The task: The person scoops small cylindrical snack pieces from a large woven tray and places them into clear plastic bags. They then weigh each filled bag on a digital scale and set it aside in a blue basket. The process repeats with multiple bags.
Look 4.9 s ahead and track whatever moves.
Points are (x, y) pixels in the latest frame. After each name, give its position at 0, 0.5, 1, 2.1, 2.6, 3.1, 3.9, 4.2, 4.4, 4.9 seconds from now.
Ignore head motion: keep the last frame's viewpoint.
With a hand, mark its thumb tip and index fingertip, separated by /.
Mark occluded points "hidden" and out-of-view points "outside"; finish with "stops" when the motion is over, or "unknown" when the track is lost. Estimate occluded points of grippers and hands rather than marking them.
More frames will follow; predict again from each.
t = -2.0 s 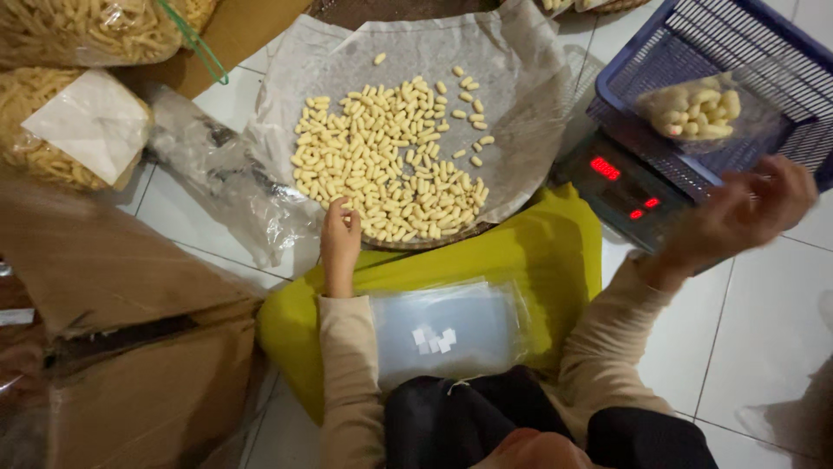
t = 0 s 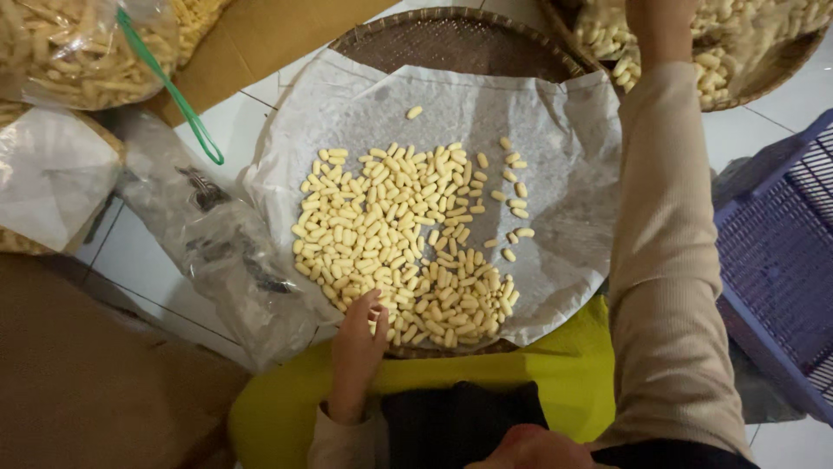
empty clear plastic bag: hidden hidden hidden hidden hidden (379, 468) (441, 317) (442, 313) (447, 319) (432, 332)
left hand: (385, 312)/(377, 292) (381, 319)/(375, 298) (384, 321)/(375, 300) outside/(349, 457) outside/(373, 449) outside (449, 313)/(433, 274) (429, 305)/(442, 285) (425, 312)/(441, 293) (418, 311)/(432, 287)

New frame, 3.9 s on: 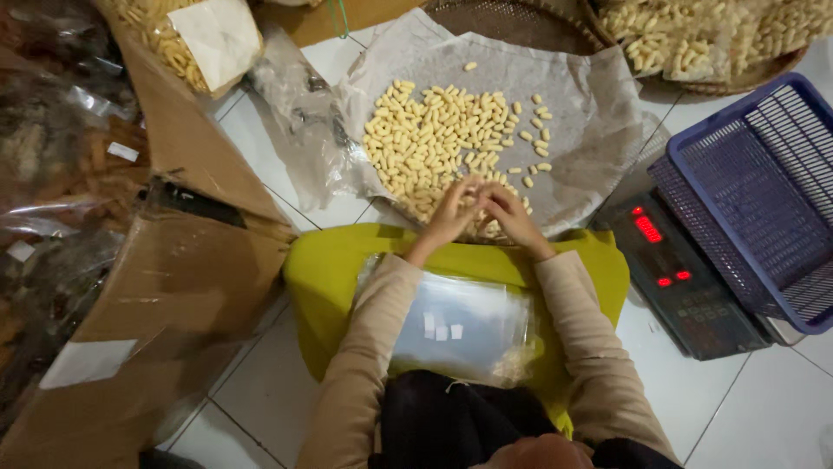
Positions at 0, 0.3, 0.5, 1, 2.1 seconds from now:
left hand: (482, 199)/(473, 172) (466, 198)/(479, 183) (462, 202)/(477, 188) (456, 201)/(470, 183) (480, 205)/(489, 193)
right hand: (486, 200)/(482, 201) (494, 186)/(506, 163) (487, 195)/(487, 190) (478, 202)/(471, 196) (485, 197)/(491, 200)

